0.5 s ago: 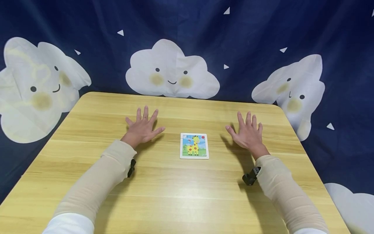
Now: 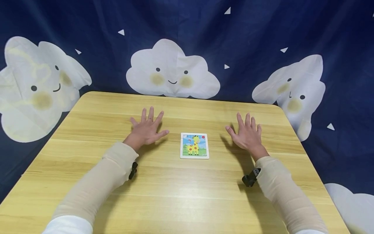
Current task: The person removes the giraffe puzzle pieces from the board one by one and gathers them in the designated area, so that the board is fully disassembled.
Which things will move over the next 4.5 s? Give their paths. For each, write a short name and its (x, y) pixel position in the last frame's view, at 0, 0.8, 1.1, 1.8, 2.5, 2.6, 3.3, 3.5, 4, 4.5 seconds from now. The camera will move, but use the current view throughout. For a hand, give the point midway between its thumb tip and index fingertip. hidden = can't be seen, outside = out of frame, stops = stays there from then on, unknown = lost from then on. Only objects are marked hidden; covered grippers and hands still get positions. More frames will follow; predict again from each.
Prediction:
left hand: (164, 121) (184, 143) (191, 157) (195, 167) stops
right hand: (232, 120) (224, 126) (217, 130) (195, 136) (186, 139) stops

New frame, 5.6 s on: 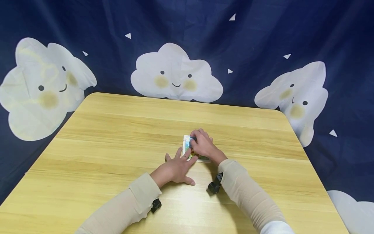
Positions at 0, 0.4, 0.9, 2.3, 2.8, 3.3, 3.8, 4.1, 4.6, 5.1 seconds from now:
blue sky corner puzzle piece: (190, 140) (190, 139) (190, 139) (220, 139) (223, 141) stops
right hand: (190, 139) (188, 138) (187, 140) (218, 139) (223, 140) (218, 137) (205, 139) (198, 140) (191, 143) (190, 144)

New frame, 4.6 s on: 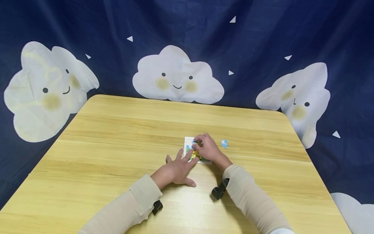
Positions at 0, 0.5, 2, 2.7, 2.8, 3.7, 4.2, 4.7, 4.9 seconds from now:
giraffe head puzzle piece: (196, 143) (196, 143) (197, 141) (198, 140) (199, 140) (217, 139) (228, 139) (236, 142) (237, 143)
right hand: (192, 144) (191, 145) (193, 142) (196, 141) (197, 140) (215, 138) (226, 138) (235, 140) (236, 142)

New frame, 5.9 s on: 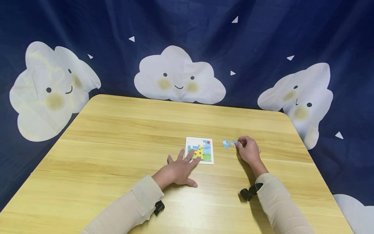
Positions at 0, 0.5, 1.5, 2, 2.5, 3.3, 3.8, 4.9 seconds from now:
right hand: (237, 142) (236, 141) (218, 141) (205, 147) (202, 148) (202, 148) (202, 148) (207, 141)

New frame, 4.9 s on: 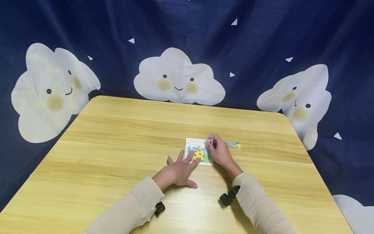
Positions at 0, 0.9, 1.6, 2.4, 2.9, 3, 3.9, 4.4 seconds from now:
red sun corner puzzle piece: (210, 142) (247, 142) (249, 145) stops
right hand: (207, 142) (245, 142) (248, 144) (242, 140) (216, 141) (211, 142) (195, 149) (195, 149)

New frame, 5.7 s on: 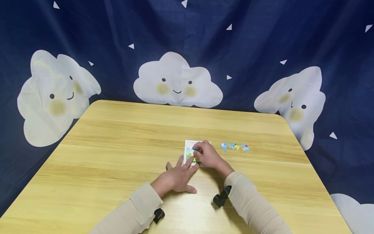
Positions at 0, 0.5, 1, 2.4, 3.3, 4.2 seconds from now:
blue and green edge puzzle piece: (191, 152) (190, 152) (190, 151) (191, 150) (211, 152) (226, 154)
right hand: (192, 152) (193, 151) (192, 151) (190, 150) (210, 151) (226, 153)

